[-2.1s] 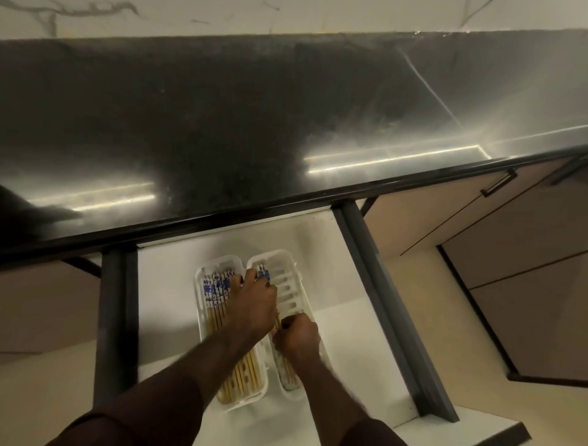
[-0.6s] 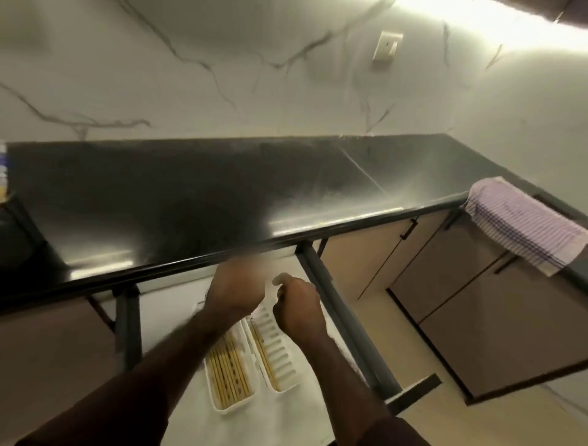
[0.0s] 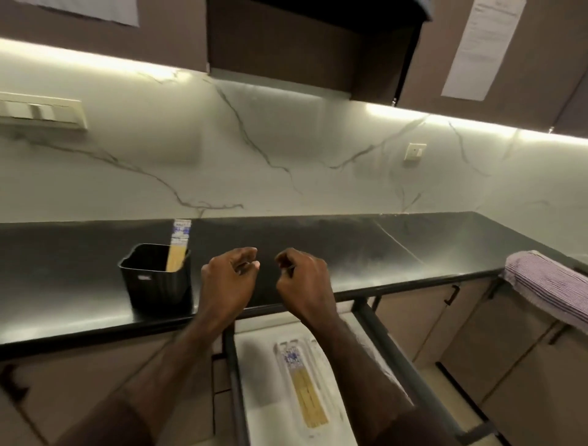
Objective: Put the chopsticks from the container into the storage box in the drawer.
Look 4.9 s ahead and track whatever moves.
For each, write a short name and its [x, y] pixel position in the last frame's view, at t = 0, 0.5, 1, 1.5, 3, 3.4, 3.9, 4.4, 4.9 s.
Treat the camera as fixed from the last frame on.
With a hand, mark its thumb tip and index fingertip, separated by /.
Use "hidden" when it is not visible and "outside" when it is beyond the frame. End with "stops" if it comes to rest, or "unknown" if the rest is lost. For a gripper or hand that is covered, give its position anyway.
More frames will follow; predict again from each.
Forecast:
wooden chopsticks with blue-white tops: [175, 258] [175, 258] [175, 258] [173, 254] [158, 211] [207, 249] [349, 300] [374, 325] [352, 357]
left hand: [258, 262]/[255, 247] [130, 230]/[131, 216] [162, 221]/[164, 209] [179, 232]/[179, 221] [164, 178]/[165, 167] [212, 211]/[216, 203] [351, 259]/[352, 251] [373, 294]/[369, 283] [351, 341]/[349, 330]
right hand: [285, 269]/[275, 260] [152, 237]/[154, 228] [170, 233]/[174, 226] [174, 237]/[178, 226] [158, 231]/[159, 229] [206, 268]/[206, 269] [346, 324]/[344, 322] [373, 341]/[373, 346] [356, 370]/[355, 373]

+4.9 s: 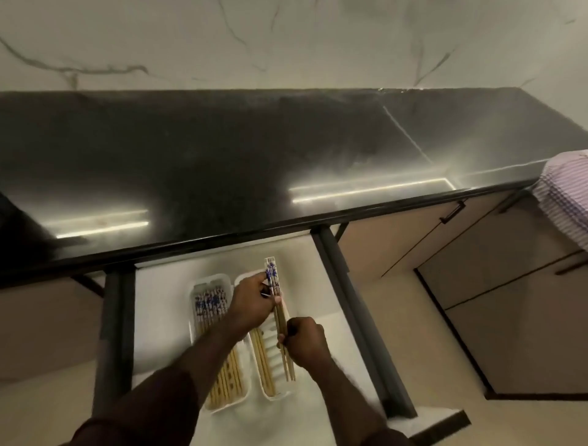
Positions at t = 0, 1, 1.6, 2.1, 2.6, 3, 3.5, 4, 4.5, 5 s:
wooden chopsticks with blue-white tops: [280, 319] [262, 343] [261, 347] [261, 341] stops
left hand: [279, 300]/[280, 282] [263, 318]/[260, 309] [268, 324]/[261, 306] [272, 322]/[276, 290] [4, 287]/[7, 218] outside outside outside outside outside
right hand: [282, 336]/[279, 342] [277, 343]/[274, 341] [265, 346]/[271, 331] [272, 333]/[279, 314] [90, 323]/[84, 279] outside outside outside outside outside

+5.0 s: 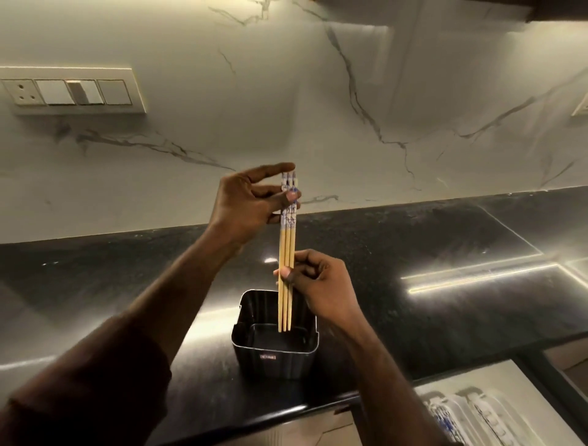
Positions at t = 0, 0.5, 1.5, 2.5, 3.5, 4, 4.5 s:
wooden chopsticks with blue-white tops: [287, 251] [337, 329] outside outside outside outside outside
left hand: [298, 199]/[293, 167] [356, 255]/[356, 210] outside [518, 420]/[510, 410] [507, 433]/[504, 431] [509, 442]/[504, 438] outside/[513, 424]
right hand: [283, 271]/[283, 260] [330, 365]/[326, 348] outside outside outside outside outside

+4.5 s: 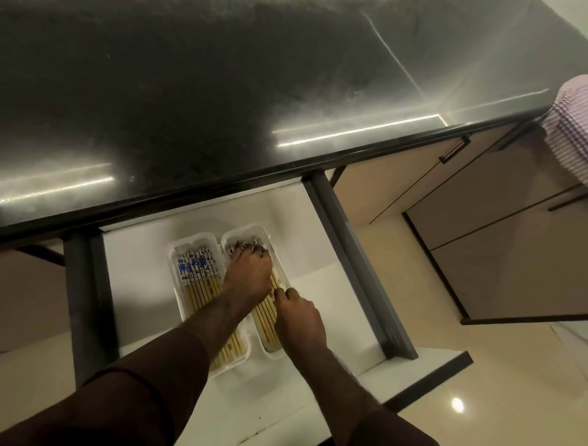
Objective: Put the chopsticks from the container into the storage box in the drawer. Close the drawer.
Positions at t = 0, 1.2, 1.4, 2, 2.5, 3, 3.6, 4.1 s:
wooden chopsticks with blue-white tops: [272, 292] [283, 349] [283, 349] [283, 349] [283, 349] hidden hidden hidden
kitchen drawer with black handle: [239, 303] [239, 303] [239, 303] [239, 303] [222, 257] [215, 233] [215, 218] [215, 213]
left hand: [264, 272]/[264, 252] outside outside outside [174, 397]/[134, 361] [156, 298]/[107, 264] [135, 241]/[80, 209] [131, 238]/[76, 200]
right hand: [272, 309]/[275, 288] outside outside [287, 425]/[277, 407] [256, 337]/[250, 327] [233, 272]/[232, 265] [216, 226]/[222, 221] [224, 233]/[217, 217]

